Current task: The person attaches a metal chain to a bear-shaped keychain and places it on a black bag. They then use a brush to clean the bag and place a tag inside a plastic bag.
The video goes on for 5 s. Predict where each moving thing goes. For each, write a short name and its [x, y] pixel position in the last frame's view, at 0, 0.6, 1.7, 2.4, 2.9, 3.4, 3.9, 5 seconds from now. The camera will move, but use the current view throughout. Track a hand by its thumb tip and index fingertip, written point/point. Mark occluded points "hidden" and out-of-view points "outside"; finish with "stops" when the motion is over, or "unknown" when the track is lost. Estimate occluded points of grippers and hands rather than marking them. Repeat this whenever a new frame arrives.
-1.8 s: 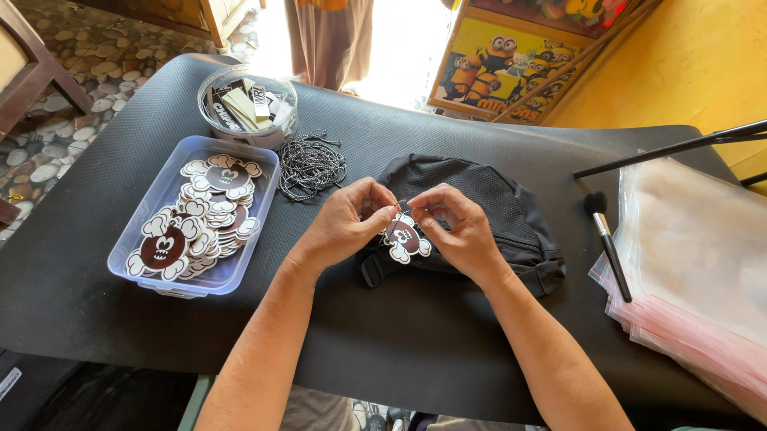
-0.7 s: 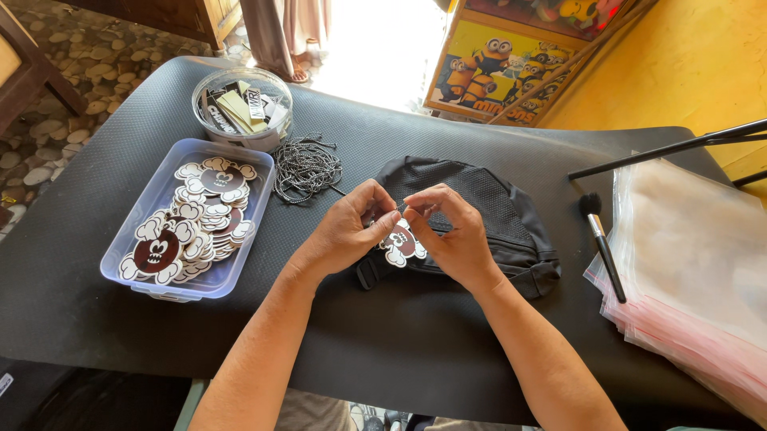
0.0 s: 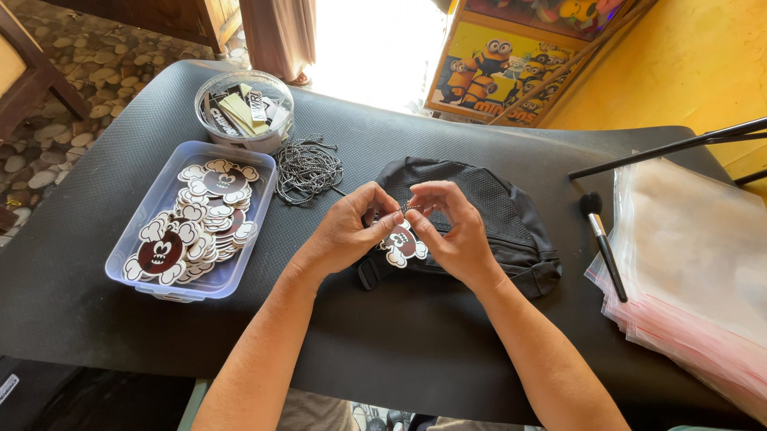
left hand: [398, 220]/[395, 216] [399, 219]/[397, 216] [392, 214]/[390, 210] [397, 216]/[394, 214] [387, 224]/[391, 212] [374, 222]/[379, 219] [380, 214]/[378, 213] [393, 218]/[395, 214]
right hand: [409, 211]/[413, 189] [406, 216]/[406, 205] [411, 212]/[407, 206] [392, 233]/[394, 201] [395, 233]/[400, 200] [400, 239]/[393, 214] [394, 239]/[392, 232] [392, 224]/[393, 213]

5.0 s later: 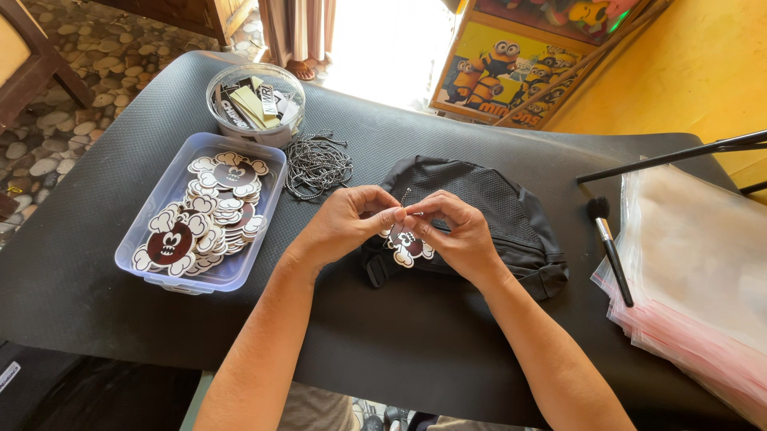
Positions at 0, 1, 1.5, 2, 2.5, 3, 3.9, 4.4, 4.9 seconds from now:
left hand: [405, 216]/[406, 213] [409, 219]/[413, 215] [409, 223]/[409, 222] [408, 229]/[409, 229] [410, 226]/[412, 219] [408, 229]/[408, 226] [399, 236]/[400, 230] stops
right hand: [404, 223]/[405, 211] [406, 220]/[406, 207] [412, 214]/[409, 212] [423, 221]/[403, 205] [423, 215]/[419, 216] [418, 223]/[405, 212] [424, 243]/[419, 244] [421, 239]/[407, 225] [407, 240]/[396, 222]

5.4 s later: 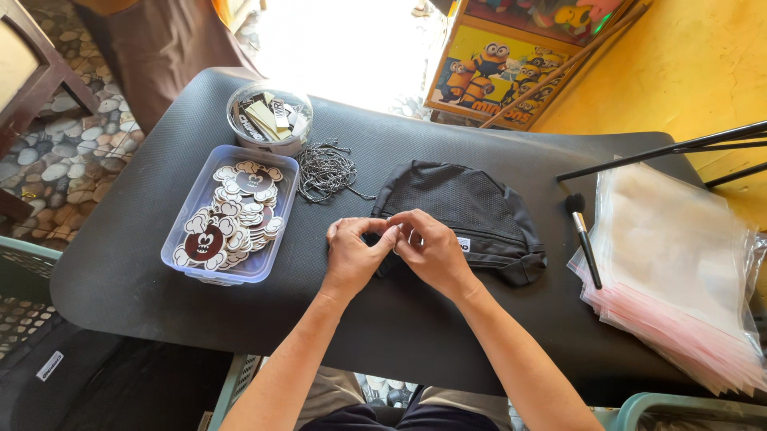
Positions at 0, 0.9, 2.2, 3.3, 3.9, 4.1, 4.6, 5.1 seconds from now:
right hand: [397, 237]/[388, 221] [399, 235]/[397, 216] [398, 232]/[395, 229] stops

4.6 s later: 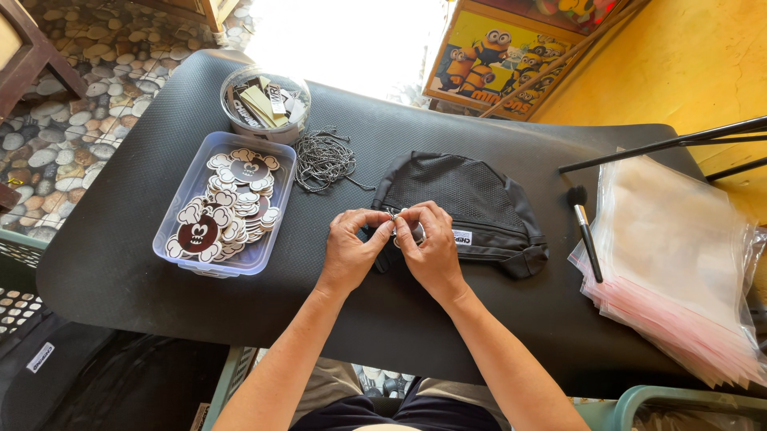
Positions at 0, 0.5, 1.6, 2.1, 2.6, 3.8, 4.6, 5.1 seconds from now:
brown and white cartoon keychain with chain: [403, 232] [401, 236] [404, 242] [403, 244] [404, 246] [408, 253] [402, 252] [400, 251]
right hand: [397, 220]/[400, 222] [396, 220]/[399, 220] [402, 224]/[403, 224] [404, 227]/[405, 227] [404, 228]/[406, 229] [409, 223]/[408, 224] [407, 227]/[407, 227] [413, 262]/[425, 245]

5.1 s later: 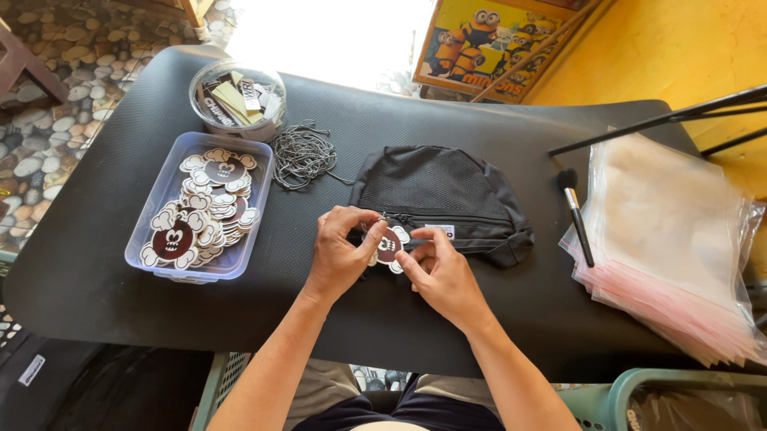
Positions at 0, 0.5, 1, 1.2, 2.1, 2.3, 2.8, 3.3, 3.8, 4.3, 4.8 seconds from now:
brown and white cartoon keychain with chain: [387, 245] [381, 209] stops
black sticker with white lettering: hidden hidden hidden hidden hidden hidden hidden [240, 83] [233, 87] [220, 75] [458, 190]
left hand: [386, 225]/[382, 219] [372, 219]/[358, 193] [338, 172]/[328, 171] [254, 101]/[235, 100] [229, 89]/[222, 81] [257, 83]/[217, 84] [262, 84]/[219, 83] [225, 86]/[212, 85] [235, 81]/[221, 86] [213, 65]/[210, 78] [449, 186]/[449, 187]
right hand: [399, 257]/[412, 238] [465, 220]/[485, 194] [488, 246]/[499, 233] stops

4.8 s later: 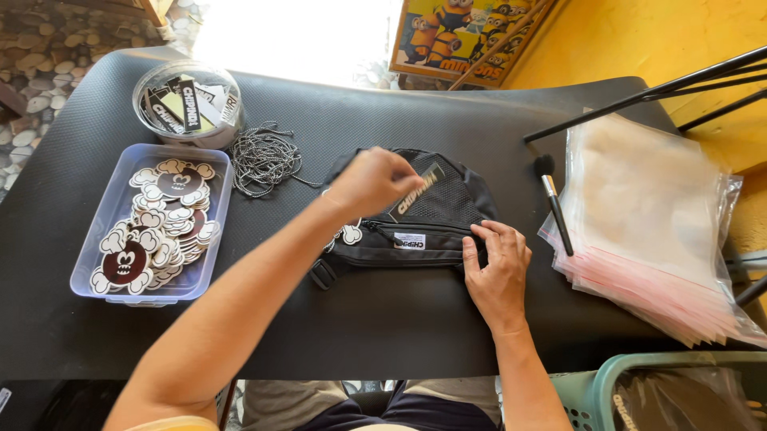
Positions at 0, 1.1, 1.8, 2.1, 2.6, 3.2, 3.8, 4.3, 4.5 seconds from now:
black sticker with white lettering: [416, 192] [406, 215] stops
black and silver brush: hidden [553, 208] [401, 186] [398, 183] [518, 190] [425, 281] [394, 213] [406, 182] [473, 167]
left hand: [417, 183]/[418, 184] [352, 174]/[332, 164] [341, 161]/[339, 164] [341, 162]/[340, 166] [345, 163]/[338, 161] [320, 212]/[309, 214] [331, 250]/[321, 231] stops
right hand: [466, 239]/[473, 230] [546, 229]/[561, 213] [430, 212]/[418, 189] [425, 198]/[418, 187] [535, 191]/[532, 189] [460, 274]/[451, 277] [409, 222]/[403, 217] [417, 186]/[412, 181] [480, 161]/[477, 165]

